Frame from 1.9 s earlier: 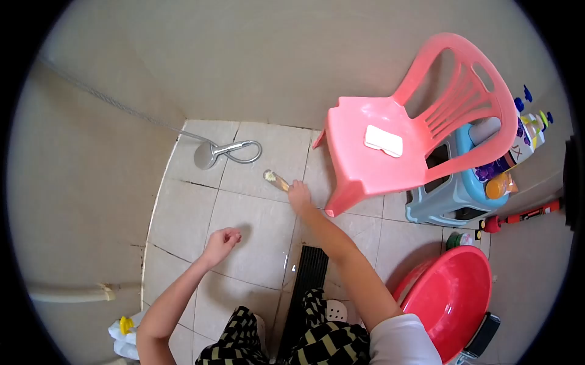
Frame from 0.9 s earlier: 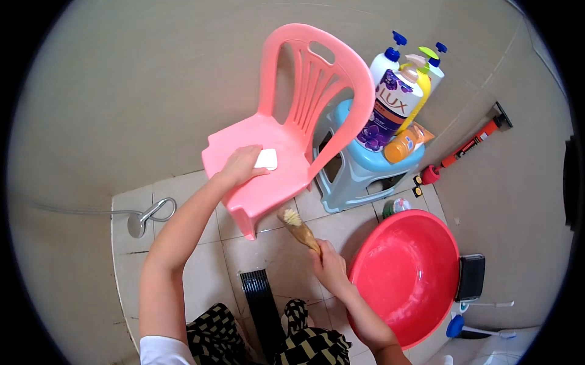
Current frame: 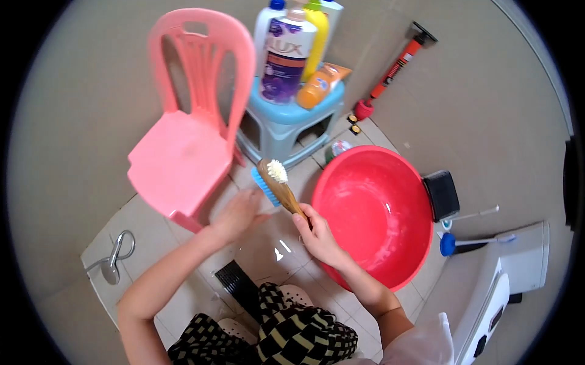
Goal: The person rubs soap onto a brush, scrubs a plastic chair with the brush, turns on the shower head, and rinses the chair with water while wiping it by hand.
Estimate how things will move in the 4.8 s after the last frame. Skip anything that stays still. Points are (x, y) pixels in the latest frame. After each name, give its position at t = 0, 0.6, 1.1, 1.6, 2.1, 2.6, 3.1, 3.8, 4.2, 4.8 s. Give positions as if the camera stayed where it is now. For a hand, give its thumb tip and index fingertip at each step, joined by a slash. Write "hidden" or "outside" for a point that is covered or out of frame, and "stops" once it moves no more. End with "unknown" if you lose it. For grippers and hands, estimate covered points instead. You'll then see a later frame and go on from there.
wooden scrub brush with blue bristles: (282, 192) (377, 213) (368, 214) (361, 205) (292, 193) (207, 171) (201, 162) (185, 187) (214, 166) (129, 198)
white soap bar: (240, 173) (352, 198) (342, 221) (344, 244) stops
pink plastic chair: (190, 135) (190, 135) (190, 135) (190, 135) (190, 135) (199, 126) (193, 132) (200, 153) (203, 151) (158, 166)
left hand: (266, 214)/(262, 189) (355, 191)/(354, 202) (338, 225)/(335, 223) (339, 217)/(339, 217) (196, 178)/(195, 170) (136, 156)/(127, 152) (134, 177)/(130, 175) (152, 219)/(144, 221) (153, 182)/(162, 191) (125, 217)/(144, 220)
right hand: (297, 217)/(294, 209) (378, 228)/(371, 232) (370, 227)/(364, 232) (364, 221)/(358, 227) (307, 215)/(303, 213) (223, 184)/(224, 167) (217, 173)/(211, 158) (205, 198)/(199, 183) (238, 180)/(227, 161) (145, 206)/(137, 192)

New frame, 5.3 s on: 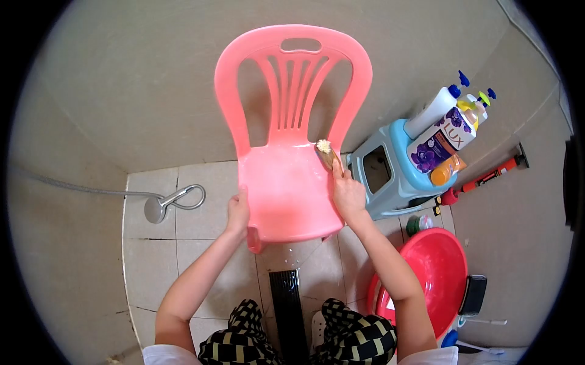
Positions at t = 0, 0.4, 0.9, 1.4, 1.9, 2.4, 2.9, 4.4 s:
wooden scrub brush with blue bristles: (329, 158) (271, 160) (261, 172) (293, 155) (299, 151) (296, 181) (263, 178) (248, 169)
right hand: (339, 182)/(340, 161) (283, 183)/(283, 162) (278, 192)/(274, 173) (310, 175)/(305, 156) (317, 171)/(311, 152) (310, 200)/(308, 183) (280, 194)/(274, 177) (267, 180)/(260, 166)

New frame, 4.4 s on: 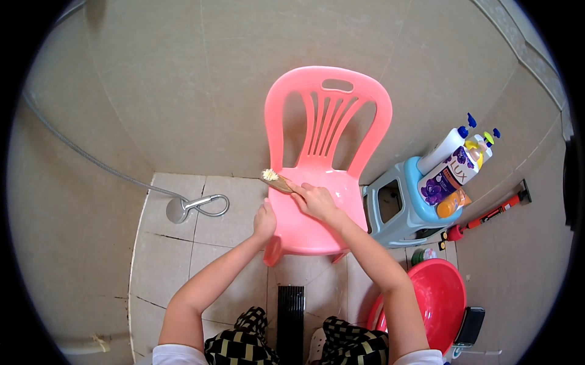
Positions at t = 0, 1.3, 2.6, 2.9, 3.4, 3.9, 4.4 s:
wooden scrub brush with blue bristles: (281, 184) (294, 186) (297, 177) (291, 170) (297, 178) (343, 186) (322, 198)
right hand: (296, 196)/(291, 184) (302, 202)/(303, 187) (302, 196)/(305, 181) (296, 193)/(301, 175) (303, 196)/(307, 180) (352, 204)/(353, 188) (328, 218)/(331, 201)

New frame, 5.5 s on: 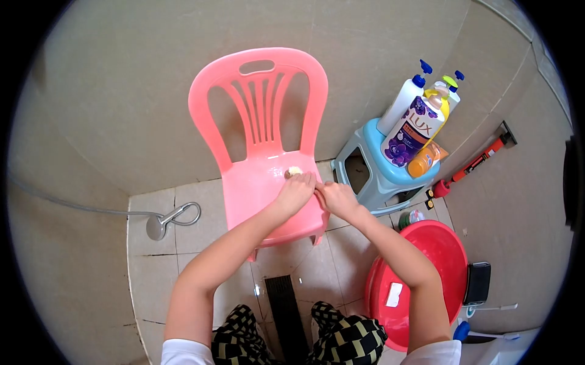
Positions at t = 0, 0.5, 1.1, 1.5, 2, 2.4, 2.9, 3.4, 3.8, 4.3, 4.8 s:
wooden scrub brush with blue bristles: (302, 178) (308, 183) (254, 213) (278, 217) (322, 199) (294, 172) (278, 177) (272, 214) (248, 214) (282, 187) (310, 201)
left hand: (308, 189)/(308, 181) (314, 194)/(315, 189) (265, 230)/(266, 214) (285, 234)/(289, 217) (325, 214)/(330, 198) (296, 184)/(300, 171) (281, 191)/(285, 176) (278, 230)/(281, 213) (255, 231)/(257, 212) (285, 202)/(290, 186) (312, 216)/(319, 200)
right hand: (318, 192)/(318, 187) (327, 199)/(326, 191) (281, 235)/(272, 218) (303, 238)/(295, 221) (344, 222)/(338, 203) (313, 189)/(307, 173) (294, 194)/(291, 180) (296, 235)/(287, 218) (275, 234)/(264, 217) (303, 207)/(297, 191) (327, 226)/(324, 208)

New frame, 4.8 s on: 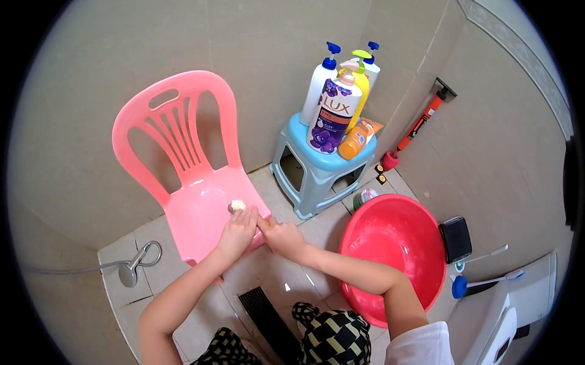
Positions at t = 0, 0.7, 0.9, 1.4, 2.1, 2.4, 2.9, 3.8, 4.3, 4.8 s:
wooden scrub brush with blue bristles: (244, 212) (192, 238) (189, 236) (217, 230) (159, 263) (162, 301) (175, 324) outside (140, 335) (162, 344)
right hand: (268, 232)/(260, 215) (218, 257)/(205, 238) (217, 256)/(204, 236) (250, 249)/(235, 233) (187, 274)/(174, 263) (179, 304)/(171, 299) (188, 326)/(185, 325) outside (148, 333)/(148, 331) (173, 336)/(170, 336)

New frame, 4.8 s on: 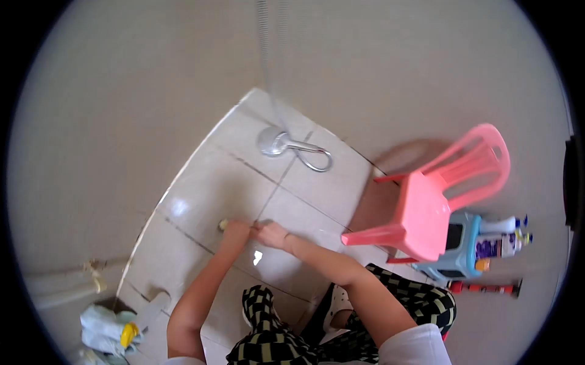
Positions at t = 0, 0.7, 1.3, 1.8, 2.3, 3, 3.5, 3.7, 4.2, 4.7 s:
wooden scrub brush with blue bristles: (231, 226) (310, 215) (334, 197) (315, 187) (286, 190) (263, 206) (255, 222) (256, 226) stops
left hand: (244, 233)/(242, 232) (313, 225)/(316, 222) (331, 205)/(337, 201) (308, 203)/(308, 205) (284, 214)/(284, 215) (252, 227)/(246, 227) (247, 241)/(238, 240) (247, 246)/(236, 245) (243, 242)/(236, 238) (247, 243)/(241, 237)
right hand: (259, 235)/(254, 231) (322, 236)/(320, 222) (337, 216)/(340, 205) (313, 205)/(320, 190) (283, 202)/(285, 204) (255, 223)/(253, 218) (246, 237)/(242, 233) (245, 239)/(242, 236) (254, 232)/(251, 229) (256, 233)/(253, 230)

